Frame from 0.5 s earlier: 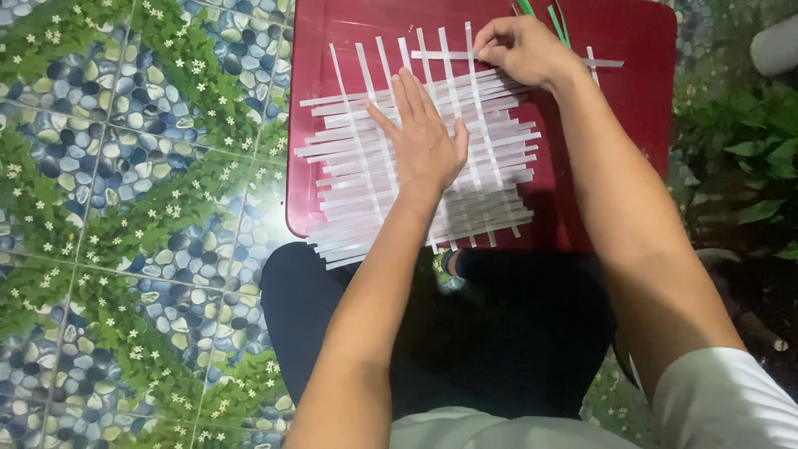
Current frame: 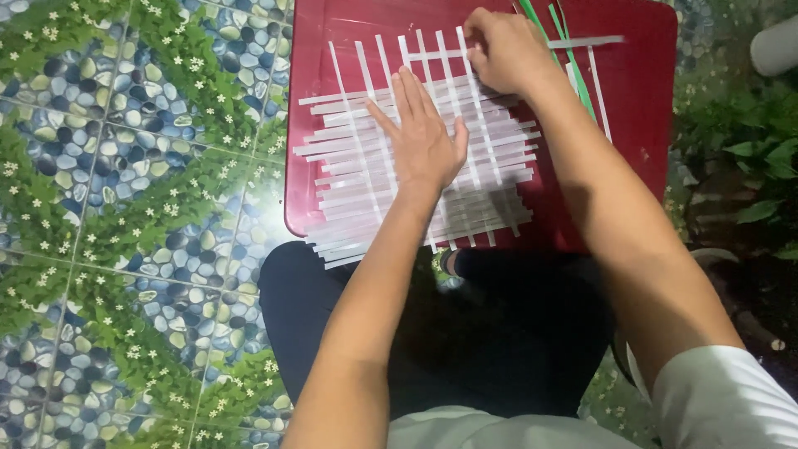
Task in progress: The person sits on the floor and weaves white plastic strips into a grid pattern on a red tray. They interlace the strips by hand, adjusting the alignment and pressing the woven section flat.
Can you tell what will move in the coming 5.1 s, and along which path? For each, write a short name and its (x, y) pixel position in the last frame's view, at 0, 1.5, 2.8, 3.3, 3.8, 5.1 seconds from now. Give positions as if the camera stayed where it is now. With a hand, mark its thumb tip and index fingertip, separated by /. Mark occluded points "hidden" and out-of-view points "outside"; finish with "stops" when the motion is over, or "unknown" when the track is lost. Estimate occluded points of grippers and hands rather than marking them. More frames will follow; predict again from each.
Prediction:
single white plastic strip: (517, 49) (508, 52) (499, 65) (506, 81) (513, 83) (512, 85)
woven white strip mat: (420, 162) (420, 162) (413, 164) (433, 181) stops
left hand: (461, 117)/(415, 74) (457, 116)/(413, 75) (450, 111)/(401, 69) (447, 162)/(415, 120) stops
right hand: (477, 47)/(472, 38) (431, 58)/(430, 52) (436, 60)/(431, 44) (452, 82)/(447, 70) (456, 84)/(457, 73) (419, 74)/(394, 51)

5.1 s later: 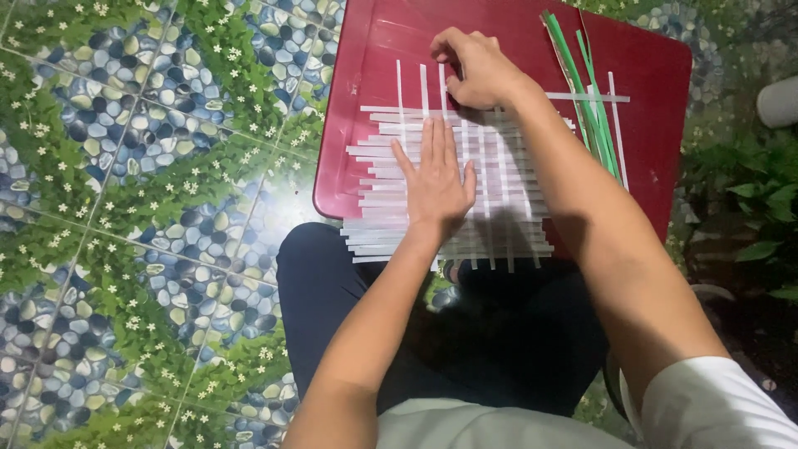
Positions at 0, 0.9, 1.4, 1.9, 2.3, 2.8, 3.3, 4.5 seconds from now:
single white plastic strip: (539, 95) (539, 95) (537, 91) (536, 91) (532, 81) (530, 80) (526, 110) (520, 110)
right hand: (455, 76)/(434, 52) (459, 79)/(428, 60) (455, 87)/(437, 27) (450, 89)/(430, 60) (452, 91)/(436, 33) (454, 92)/(448, 71) (455, 98)/(444, 77) (441, 99)/(435, 102)

